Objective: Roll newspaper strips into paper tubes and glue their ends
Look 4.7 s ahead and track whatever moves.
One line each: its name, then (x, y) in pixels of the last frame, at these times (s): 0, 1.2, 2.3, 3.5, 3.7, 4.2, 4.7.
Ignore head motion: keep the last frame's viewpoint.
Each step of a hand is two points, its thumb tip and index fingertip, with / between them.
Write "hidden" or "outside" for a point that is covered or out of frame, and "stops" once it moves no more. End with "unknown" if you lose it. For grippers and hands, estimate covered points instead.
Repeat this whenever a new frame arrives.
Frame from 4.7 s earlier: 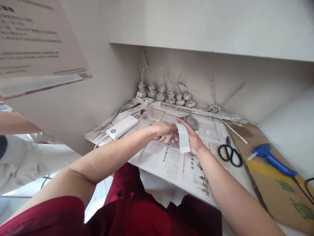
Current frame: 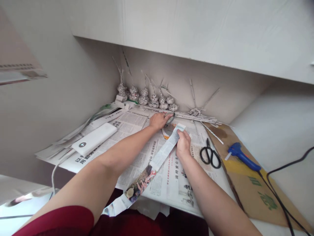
newspaper strip: (152, 168) (152, 168) (150, 171) (140, 176) (140, 175) stops
crumpled grey cloth: (169, 121) (174, 124) (176, 123) (168, 123) stops
left hand: (171, 114)/(165, 119) (173, 128)/(173, 127) (172, 127)/(174, 120) (166, 134)/(169, 137) (166, 133)/(169, 135) (168, 136)/(169, 138) (166, 135)/(170, 138)
right hand: (178, 130)/(176, 129) (173, 132)/(170, 133) (174, 130)/(171, 129) (170, 127)/(170, 131) (170, 126)/(171, 130) (169, 127)/(175, 126) (163, 134)/(164, 130)

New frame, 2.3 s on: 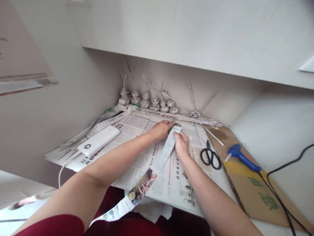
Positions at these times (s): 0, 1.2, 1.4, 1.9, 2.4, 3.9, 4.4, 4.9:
newspaper strip: (152, 172) (142, 176) (142, 176) (141, 174) stops
crumpled grey cloth: (177, 125) (169, 126) (168, 126) (169, 127) (169, 126) (172, 127) (177, 128) (177, 128)
left hand: (173, 129)/(175, 122) (167, 136)/(170, 138) (167, 135)/(170, 137) (168, 138)/(170, 140) (167, 136)/(170, 139) (169, 139)/(171, 140) (167, 133)/(169, 136) (168, 133)/(171, 137)
right hand: (175, 131)/(172, 131) (171, 129)/(171, 133) (171, 128)/(171, 132) (169, 129)/(176, 129) (164, 136)/(165, 132) (172, 134)/(173, 125) (178, 133)/(180, 117) (172, 135)/(168, 134)

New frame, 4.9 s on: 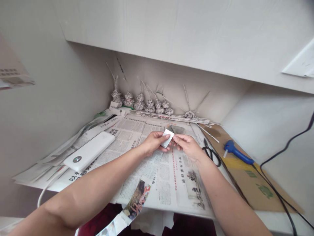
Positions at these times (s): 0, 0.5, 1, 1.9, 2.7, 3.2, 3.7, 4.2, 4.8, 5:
left hand: (171, 135)/(173, 139) (172, 138)/(172, 141) (172, 140)/(173, 142) (173, 140)/(172, 142) (173, 142)/(172, 143) (174, 143)/(173, 143) (175, 147)/(173, 145) (176, 147)/(173, 147) (175, 144)/(174, 147) (177, 147)/(175, 149)
right hand: (174, 137)/(169, 136) (172, 138)/(168, 137) (174, 136)/(170, 138) (174, 136)/(171, 139) (173, 137)/(169, 137) (175, 136)/(172, 138) (174, 136)/(173, 139) (173, 136)/(175, 142) (173, 137)/(170, 140) (172, 137)/(172, 140)

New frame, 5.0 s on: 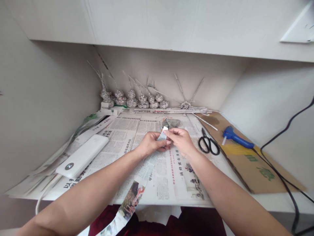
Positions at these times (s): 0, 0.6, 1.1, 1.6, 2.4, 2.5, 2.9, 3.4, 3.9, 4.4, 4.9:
newspaper strip: (140, 182) (140, 182) (140, 182) (140, 183) (141, 182) (142, 181) (142, 180) (143, 179) (143, 178) (145, 175) (146, 174)
left hand: (171, 141)/(170, 143) (170, 139)/(172, 142) (170, 139)/(172, 144) (172, 141)/(173, 145) (173, 144)/(174, 147) (173, 145)/(175, 149) (173, 147)/(175, 151) stops

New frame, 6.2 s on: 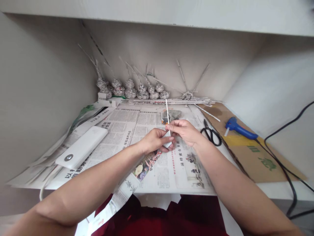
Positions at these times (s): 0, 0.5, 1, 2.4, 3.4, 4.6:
newspaper strip: (148, 162) (150, 162) (151, 160) (163, 149) (168, 144) (168, 141)
right hand: (167, 126)/(168, 129) (169, 125)/(170, 128) (167, 128)/(166, 130) (168, 124)/(166, 128) (169, 124)/(169, 127) (172, 117)/(173, 119)

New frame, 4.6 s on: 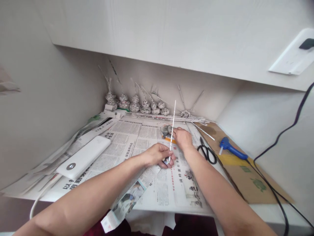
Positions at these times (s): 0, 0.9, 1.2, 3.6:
right hand: (172, 132)/(173, 134) (170, 139)/(166, 140) (171, 138)/(167, 140) (177, 131)/(169, 127)

